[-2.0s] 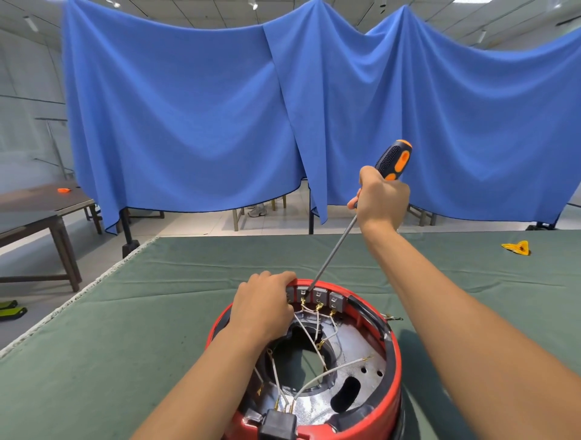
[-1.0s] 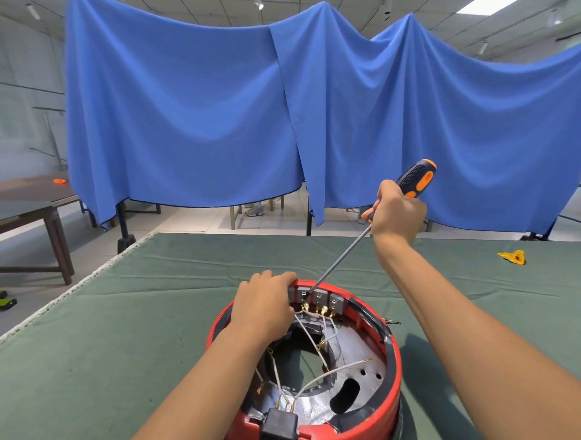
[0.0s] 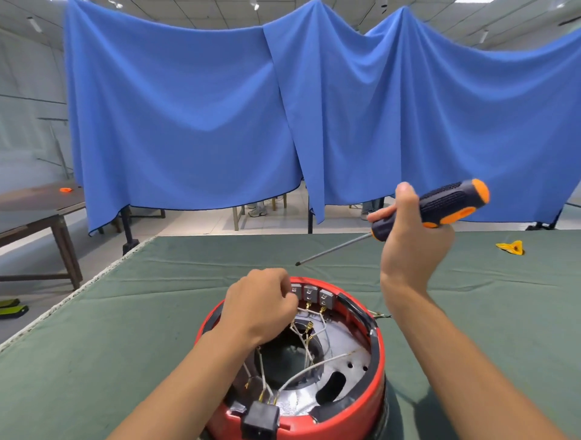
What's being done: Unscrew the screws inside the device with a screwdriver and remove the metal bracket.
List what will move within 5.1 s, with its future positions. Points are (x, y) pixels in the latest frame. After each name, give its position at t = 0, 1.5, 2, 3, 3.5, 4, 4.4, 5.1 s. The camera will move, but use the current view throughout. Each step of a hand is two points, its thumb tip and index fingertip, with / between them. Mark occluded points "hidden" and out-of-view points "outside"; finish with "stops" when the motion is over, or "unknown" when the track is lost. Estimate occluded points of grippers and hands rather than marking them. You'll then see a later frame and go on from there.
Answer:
black and orange screwdriver: (390, 229) (360, 251) (422, 230) (409, 221) (379, 246) (384, 248) (377, 252) (361, 212)
round red cooker body: (292, 365) (293, 359) (293, 359) (296, 355) stops
left hand: (287, 288)/(289, 293) (284, 295)/(278, 302) (341, 259)/(335, 264) (261, 300)/(263, 282) (279, 292)/(282, 272) (271, 292)/(294, 271) (270, 289)/(291, 274) (270, 297)/(291, 278)
right hand: (401, 187)/(386, 214) (354, 218)/(345, 243) (430, 192)/(413, 212) (425, 173)/(400, 211) (380, 212)/(366, 233) (389, 213)/(370, 233) (381, 219)/(366, 238) (361, 181)/(357, 200)

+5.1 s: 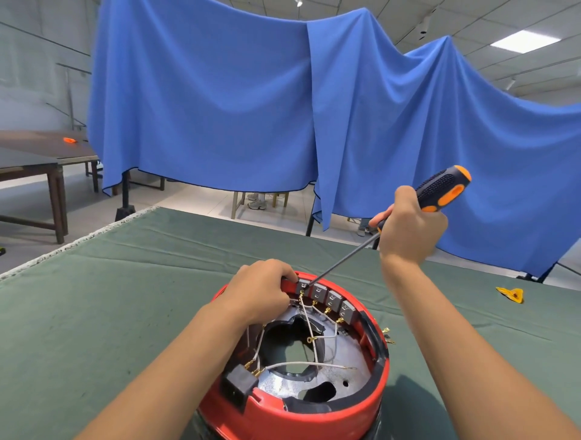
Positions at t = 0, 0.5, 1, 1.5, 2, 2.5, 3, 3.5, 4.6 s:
black and orange screwdriver: (390, 227) (401, 235) (400, 261) (387, 221) (405, 253) (401, 238) (404, 247) (395, 241) (419, 253)
right hand: (399, 195)/(389, 213) (413, 204)/(398, 222) (401, 232)/(394, 245) (396, 191)/(389, 205) (421, 222)/(401, 242) (413, 213)/(404, 226) (419, 219)/(410, 233) (400, 214)/(386, 224) (437, 219)/(417, 241)

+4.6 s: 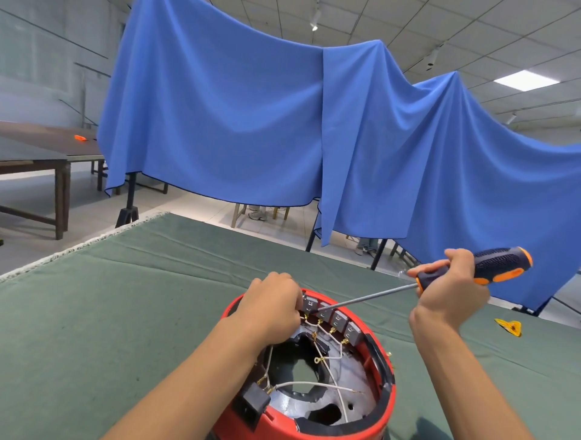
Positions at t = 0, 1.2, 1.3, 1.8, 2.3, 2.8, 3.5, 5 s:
black and orange screwdriver: (428, 281) (384, 292) (383, 292) (405, 286) (415, 283) (407, 296) (430, 290) (422, 308)
round red cooker body: (301, 377) (301, 377) (301, 377) (301, 377) (301, 377) (301, 377) (293, 372) (281, 369)
white wire with brass terminals: (332, 379) (336, 381) (336, 380) (353, 289) (408, 278) (407, 297) (450, 376) (450, 376)
left hand: (291, 303)/(302, 303) (319, 344)/(308, 347) (316, 342)/(310, 346) (330, 260)/(333, 279) (379, 269)/(382, 283) (321, 288)/(323, 292) (297, 323)/(311, 283) (298, 296)/(269, 281)
right hand: (446, 249)/(426, 270) (382, 267)/(376, 279) (381, 267)/(375, 277) (402, 259)/(399, 268) (379, 277)/(388, 281) (386, 292)/(404, 301) (415, 262)/(411, 281) (418, 278)/(408, 286)

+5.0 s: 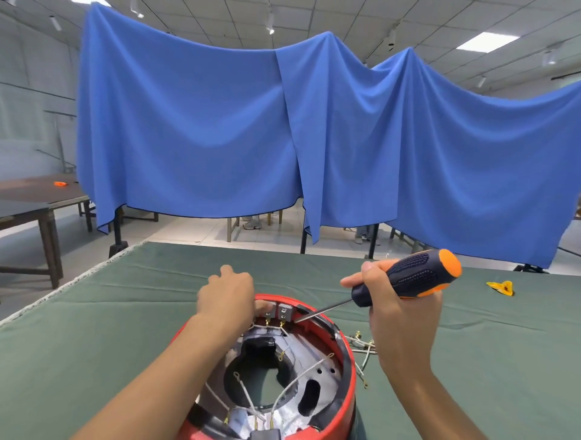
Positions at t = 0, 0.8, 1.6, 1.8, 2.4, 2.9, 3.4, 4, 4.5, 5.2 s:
black and orange screwdriver: (372, 292) (373, 292) (364, 254) (361, 247) (355, 261) (351, 256) (343, 240) (362, 267) (357, 243) (363, 284)
round red cooker body: (261, 379) (286, 383) (286, 378) (286, 378) (286, 378) (286, 378) (286, 378) (282, 383) (276, 388) (276, 388)
left hand: (272, 301)/(243, 291) (263, 311)/(270, 299) (264, 315)/(280, 300) (263, 317)/(278, 305) (265, 329)/(267, 303) (259, 318)/(262, 288) (260, 317)/(263, 291) (267, 321)/(273, 299) (267, 321)/(274, 295) (261, 320)/(269, 300)
right hand: (365, 263)/(354, 273) (376, 267)/(362, 276) (365, 233)/(363, 250) (364, 225)/(362, 241) (354, 234)/(348, 252) (348, 235)/(344, 250) (345, 213)/(344, 224) (360, 244)/(358, 259) (362, 216)/(360, 231) (361, 256)/(349, 271)

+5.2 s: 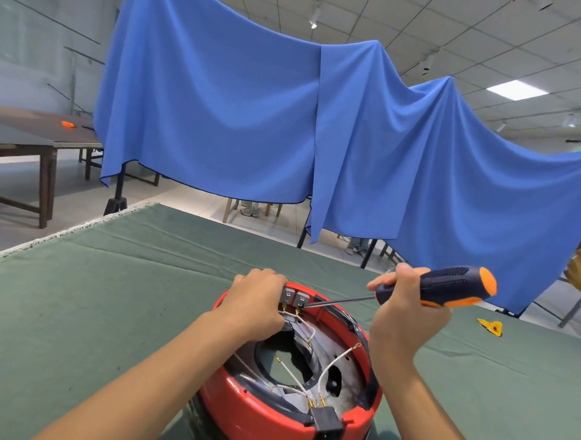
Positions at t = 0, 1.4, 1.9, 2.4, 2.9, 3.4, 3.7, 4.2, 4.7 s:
black and orange screwdriver: (394, 293) (389, 270) (390, 264) (405, 290) (400, 284) (398, 274) (400, 275) (411, 288) (380, 290)
left hand: (275, 306)/(284, 288) (276, 312)/(289, 287) (277, 310)/(290, 285) (277, 309)/(290, 285) (275, 311)/(287, 287) (278, 310)/(287, 288) (277, 311)/(289, 288) (278, 310)/(297, 280) (292, 278)/(294, 282)
right hand: (398, 266)/(381, 278) (391, 247)/(392, 263) (401, 240)/(397, 252) (417, 265)/(398, 281) (407, 261)/(401, 277) (407, 254)/(401, 266) (408, 253)/(404, 264) (417, 265)/(408, 278) (371, 270)/(383, 296)

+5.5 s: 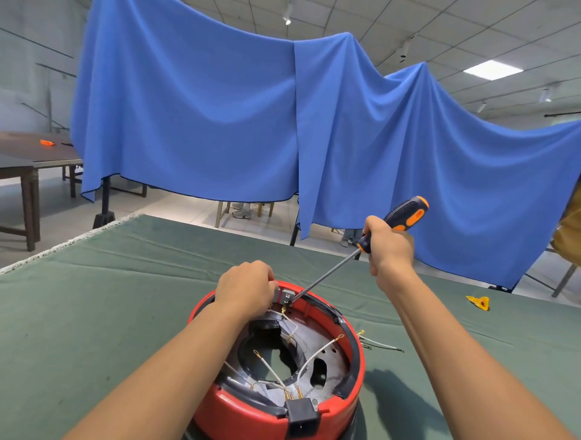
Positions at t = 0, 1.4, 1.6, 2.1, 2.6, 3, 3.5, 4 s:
black and orange screwdriver: (365, 246) (370, 281) (376, 286) (377, 286) (367, 281) (355, 239) (354, 238) (350, 242)
left hand: (275, 275)/(272, 278) (254, 295)/(262, 276) (255, 288)/(270, 270) stops
right hand: (367, 229)/(372, 236) (372, 265)/(368, 275) (381, 269)/(377, 279) (382, 268)/(377, 277) (367, 264)/(364, 276) (358, 221)/(361, 232) (361, 219)/(363, 233) (348, 226)/(348, 241)

